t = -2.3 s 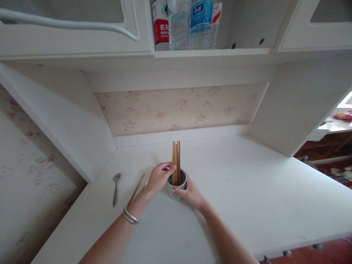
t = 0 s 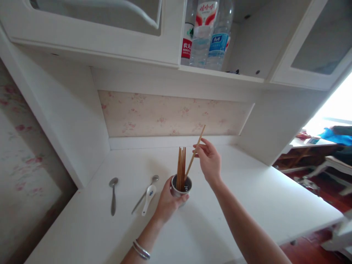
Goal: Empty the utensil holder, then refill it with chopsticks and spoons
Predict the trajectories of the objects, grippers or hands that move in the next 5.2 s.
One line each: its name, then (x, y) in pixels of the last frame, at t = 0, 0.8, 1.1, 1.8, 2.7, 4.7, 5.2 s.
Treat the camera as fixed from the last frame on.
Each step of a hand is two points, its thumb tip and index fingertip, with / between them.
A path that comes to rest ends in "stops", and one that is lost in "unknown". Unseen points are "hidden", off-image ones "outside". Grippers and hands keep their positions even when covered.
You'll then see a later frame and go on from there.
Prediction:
wooden chopstick: (194, 154) (189, 168) (187, 169) hidden hidden hidden hidden
short metal spoon: (113, 195) (113, 195) (113, 195) (113, 195) (162, 162) (179, 179) (179, 179)
left hand: (189, 195)/(180, 176) (190, 196)/(179, 177) (190, 196)/(179, 177) (158, 188)/(157, 184) (164, 159)/(160, 162) unknown
right hand: (196, 147)/(199, 138) (189, 167)/(185, 162) (188, 170)/(185, 164) (182, 197)/(182, 177) (183, 198)/(183, 179) unknown

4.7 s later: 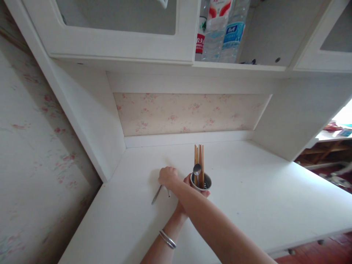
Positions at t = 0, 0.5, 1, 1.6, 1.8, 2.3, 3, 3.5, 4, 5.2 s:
perforated metal utensil holder: hidden hidden (201, 189) (200, 187) (200, 187) (203, 187) (204, 189) (205, 189) (206, 190) (233, 166)
long thin metal spoon: hidden hidden (173, 160) (204, 166) (203, 171) (209, 170) stops
white ceramic soup spoon: (169, 193) (169, 193) (169, 193) (169, 193) (169, 193) (169, 193) (169, 189) (176, 178) (201, 172) (238, 160)

